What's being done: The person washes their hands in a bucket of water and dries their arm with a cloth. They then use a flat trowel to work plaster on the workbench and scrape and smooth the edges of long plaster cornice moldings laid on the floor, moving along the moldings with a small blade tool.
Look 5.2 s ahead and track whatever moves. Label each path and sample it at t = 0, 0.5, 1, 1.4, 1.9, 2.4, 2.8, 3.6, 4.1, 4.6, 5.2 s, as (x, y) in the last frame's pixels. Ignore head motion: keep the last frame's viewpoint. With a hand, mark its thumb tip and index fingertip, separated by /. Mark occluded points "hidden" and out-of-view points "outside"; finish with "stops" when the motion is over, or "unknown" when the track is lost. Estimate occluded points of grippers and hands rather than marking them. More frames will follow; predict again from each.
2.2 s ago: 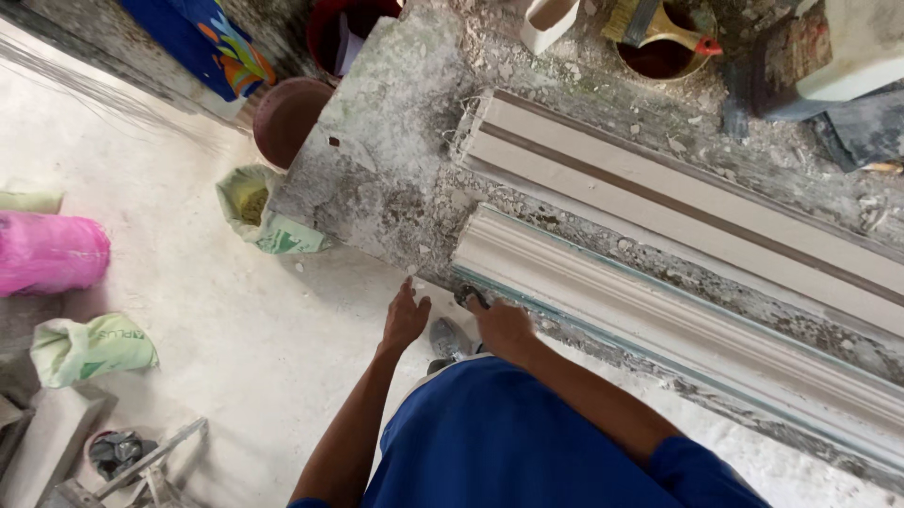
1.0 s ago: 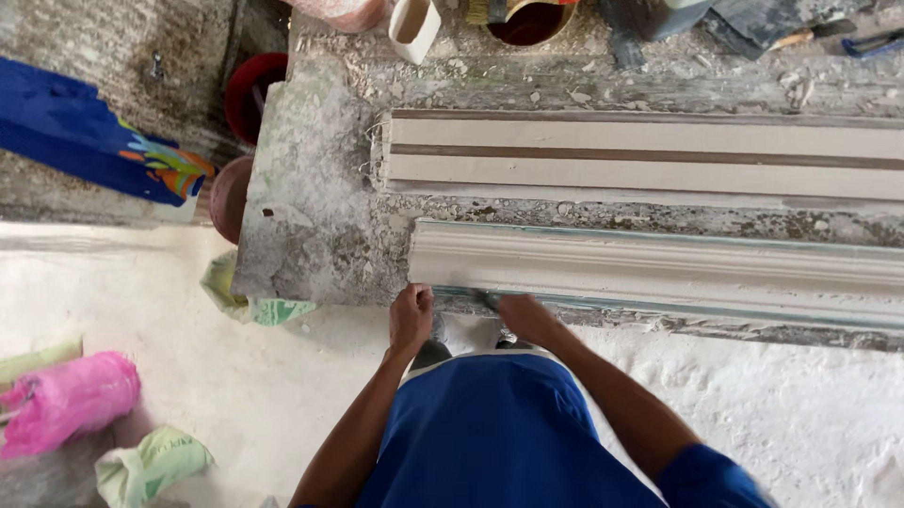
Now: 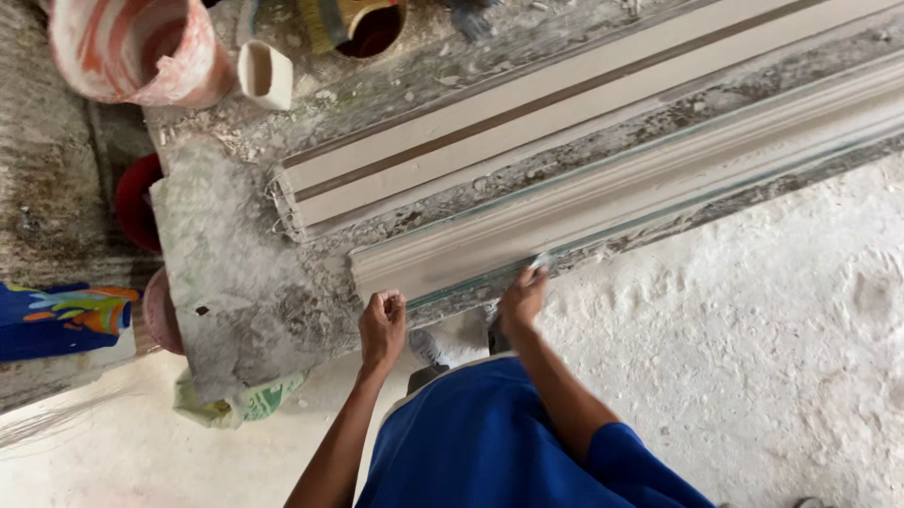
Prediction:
small dark-handled scraper: (528, 275) (572, 262) (605, 253) (739, 215) (668, 271) (729, 192) (563, 247) (584, 255) (618, 240) (608, 243) (599, 242)
left hand: (404, 296)/(396, 292) (464, 278)/(454, 270) (485, 282)/(473, 274) (473, 303)/(460, 298) (555, 317)/(541, 313) (624, 267)/(608, 264) (603, 292)/(589, 291) (588, 274)/(570, 271) (590, 262)/(564, 259) (574, 270)/(546, 265) (554, 281)/(528, 273)
right hand: (544, 252)/(551, 254) (600, 233)/(603, 237) (637, 212)/(630, 223) (738, 178)/(720, 193) (666, 249)/(652, 242) (723, 206)/(711, 198) (588, 249)/(582, 242) (633, 250)/(606, 240) (672, 236)/(641, 226) (640, 244)/(617, 234) (617, 245)/(589, 240)

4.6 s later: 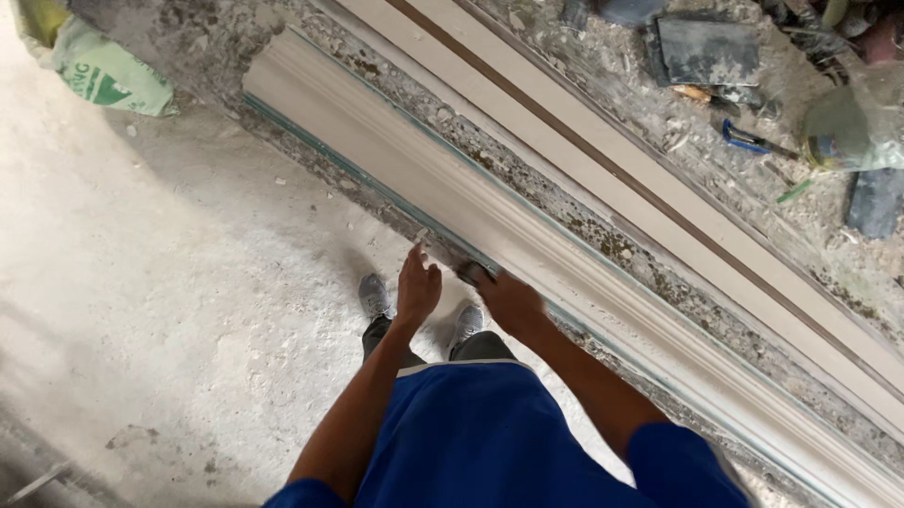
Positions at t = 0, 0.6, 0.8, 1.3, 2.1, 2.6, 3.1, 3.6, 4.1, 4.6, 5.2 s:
small dark-handled scraper: (475, 274) (469, 265) (476, 268) (397, 210) (334, 185) (413, 236) (511, 351) (508, 312) (622, 386) (691, 433) (563, 336)
left hand: (434, 266)/(421, 240) (412, 256)/(404, 232) (406, 249)/(400, 229) (390, 241)/(387, 226) (336, 219)/(327, 207) (356, 207)/(341, 191) (403, 222)/(404, 198) (432, 246)/(438, 220) (521, 302)/(529, 273) (541, 325)/(545, 271) (532, 306)/(543, 262)
right hand: (491, 299)/(487, 277) (477, 280)/(466, 256) (473, 282)/(469, 259) (412, 240)/(415, 224) (357, 215)/(362, 195) (421, 254)/(423, 254) (511, 305)/(523, 299) (541, 311)/(548, 319) (653, 373)/(644, 375) (710, 413)/(693, 408) (610, 341)/(606, 347)

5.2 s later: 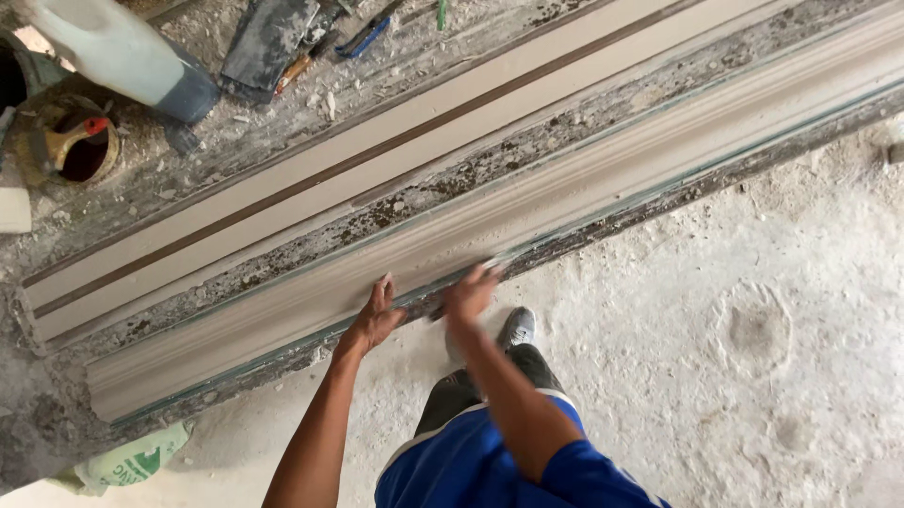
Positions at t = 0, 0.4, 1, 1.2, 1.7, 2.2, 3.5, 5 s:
small dark-handled scraper: (463, 289) (614, 252) (599, 234) (606, 224) (492, 279) (461, 294) (556, 287) (597, 240)
left hand: (410, 305)/(391, 265) (405, 310)/(394, 265) (421, 316)/(396, 294) (441, 323)/(411, 304) (433, 328)/(407, 314) (433, 321)/(405, 307) (409, 358)/(389, 353) (426, 290)/(411, 272)
right hand: (490, 252)/(507, 252) (610, 203)/(595, 220) (593, 251)/(574, 235) (599, 239)/(589, 230) (517, 288)/(491, 277) (502, 295)/(480, 284) (543, 311)/(538, 297) (606, 205)/(593, 213)

